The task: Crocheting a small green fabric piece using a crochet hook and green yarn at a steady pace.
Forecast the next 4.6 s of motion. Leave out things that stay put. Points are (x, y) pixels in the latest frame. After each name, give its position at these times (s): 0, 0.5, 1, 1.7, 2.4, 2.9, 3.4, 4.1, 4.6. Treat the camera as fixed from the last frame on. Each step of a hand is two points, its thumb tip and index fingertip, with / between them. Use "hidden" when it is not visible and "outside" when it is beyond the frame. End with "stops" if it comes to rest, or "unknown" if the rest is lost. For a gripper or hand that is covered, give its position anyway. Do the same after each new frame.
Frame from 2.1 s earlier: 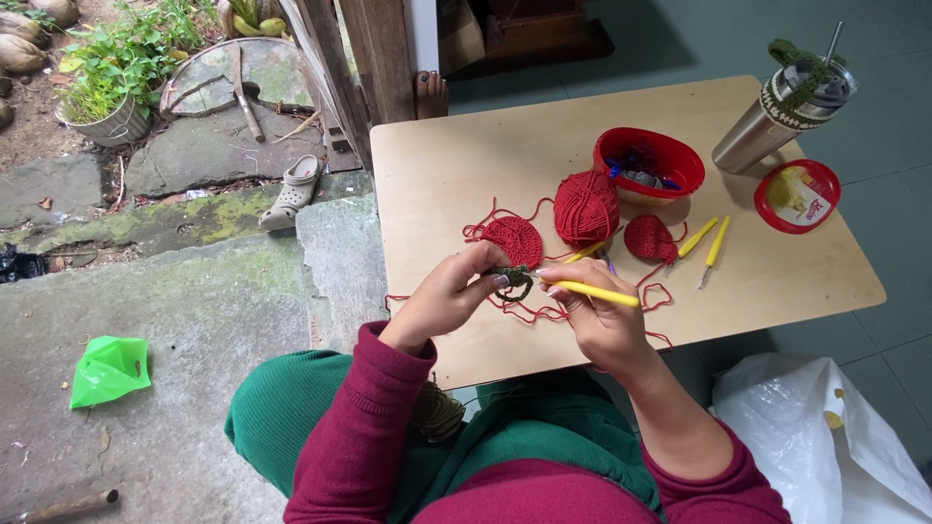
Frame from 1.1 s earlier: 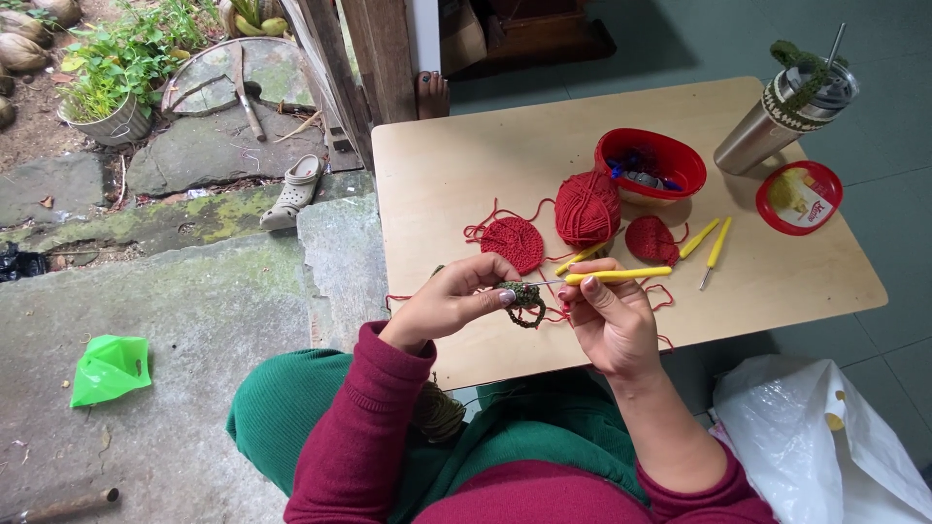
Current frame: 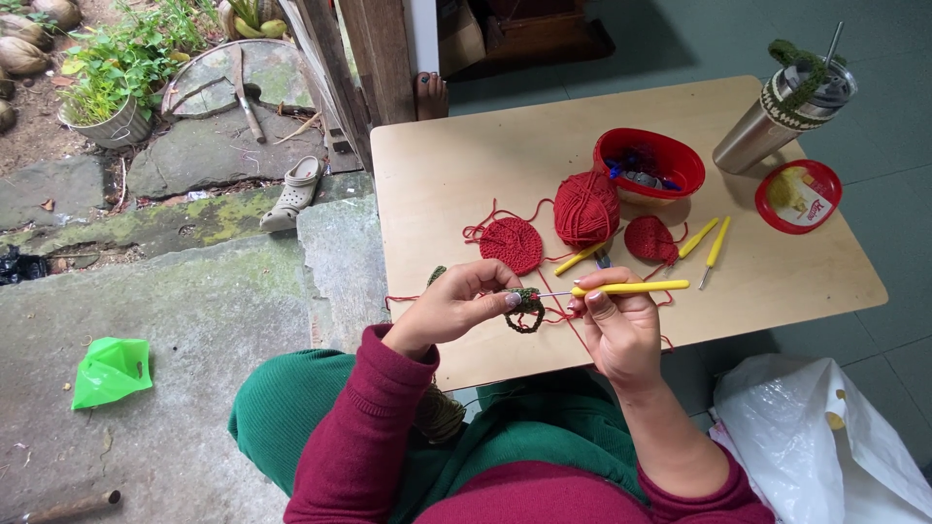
yellow crochet hook: (622, 288) (621, 297) (603, 305) (600, 302) (601, 297) (604, 287) (601, 293) (606, 315) (608, 321)
green crochet piece with loop: (524, 307) (526, 304) (532, 309) (545, 317) (541, 312) (545, 309) (542, 338) (546, 318) (538, 316)
red yarn strand: (558, 306) (556, 304) (553, 306) (533, 301) (531, 295) (539, 286) (539, 304) (547, 289) (548, 294)
left hand: (518, 305)/(524, 300) (518, 299)/(522, 291) (523, 306)/(526, 296) (535, 330)/(534, 311) (531, 321)/(520, 296) (525, 293)/(539, 282) (531, 329)/(526, 310) (540, 321)/(551, 299) (538, 326)/(546, 291)
right hand: (596, 290)/(586, 286) (597, 298)/(590, 293) (582, 307)/(579, 297) (573, 305)/(570, 302) (578, 298)/(579, 292) (578, 287)/(579, 285) (582, 305)/(575, 301) (571, 317)/(567, 312) (573, 323)/(575, 318)

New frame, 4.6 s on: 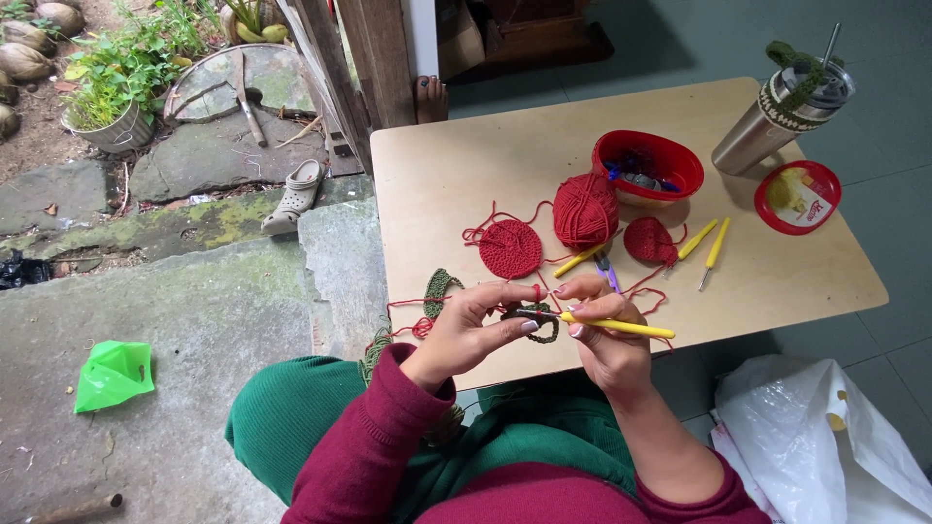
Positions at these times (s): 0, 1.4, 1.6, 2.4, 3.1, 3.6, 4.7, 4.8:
yellow crochet hook: (607, 323) (608, 322) (608, 322) (631, 352) (689, 263) (637, 314) (595, 351) (599, 351)
green crochet piece with loop: (537, 319) (532, 316) (531, 317) (527, 305) (501, 276) (515, 288) (520, 294) (522, 295)
left hand: (537, 329)/(545, 293) (535, 322)/(537, 282) (533, 321)/(536, 283) (533, 311)/(532, 269) (504, 281)/(494, 239) (515, 291)/(497, 231) (522, 301)/(515, 244) (522, 302)/(519, 245)
right hand: (572, 326)/(574, 320) (569, 320)/(576, 312) (570, 319)/(577, 311) (590, 318)/(594, 320) (663, 268)/(658, 264) (622, 310)/(596, 289) (557, 325)/(566, 320) (561, 325)/(569, 320)

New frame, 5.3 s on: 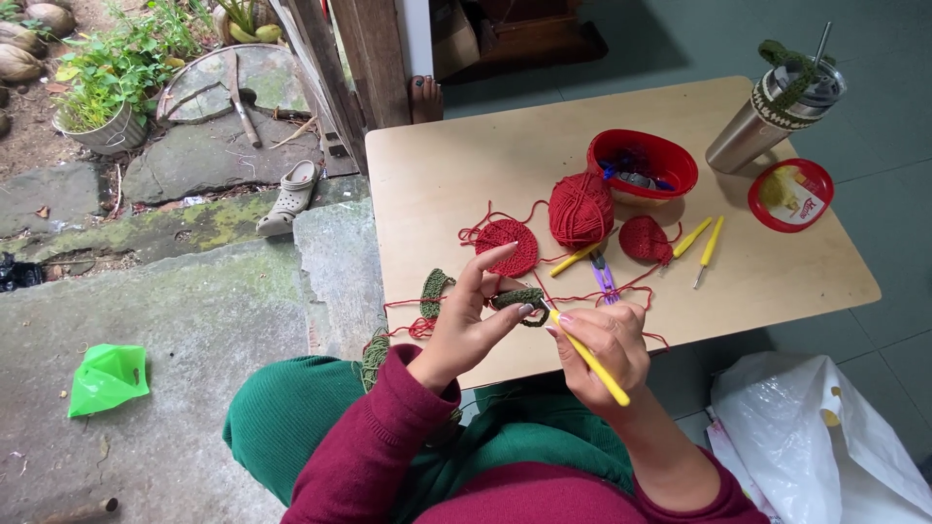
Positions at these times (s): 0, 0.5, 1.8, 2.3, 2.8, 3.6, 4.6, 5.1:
yellow crochet hook: (585, 352) (560, 365) (609, 334) (619, 331) (615, 354) (614, 372) (602, 377) (638, 330)
green crochet piece with loop: (523, 303) (512, 301) (528, 311) (530, 304) (520, 294) (523, 301) (526, 325) (563, 308)
left hand: (527, 309)/(514, 239) (520, 306)/(499, 245) (535, 317)/(525, 254) (532, 313)/(524, 251) (518, 298)/(511, 243) (525, 309)/(515, 247) (533, 321)/(521, 259) (500, 291)/(520, 253)
right hand: (552, 326)/(558, 321) (534, 336)/(539, 330) (563, 317)/(570, 318) (573, 316)/(577, 316) (569, 329)/(574, 326) (567, 341)/(569, 339) (563, 344)/(564, 341) (593, 314)/(596, 314)

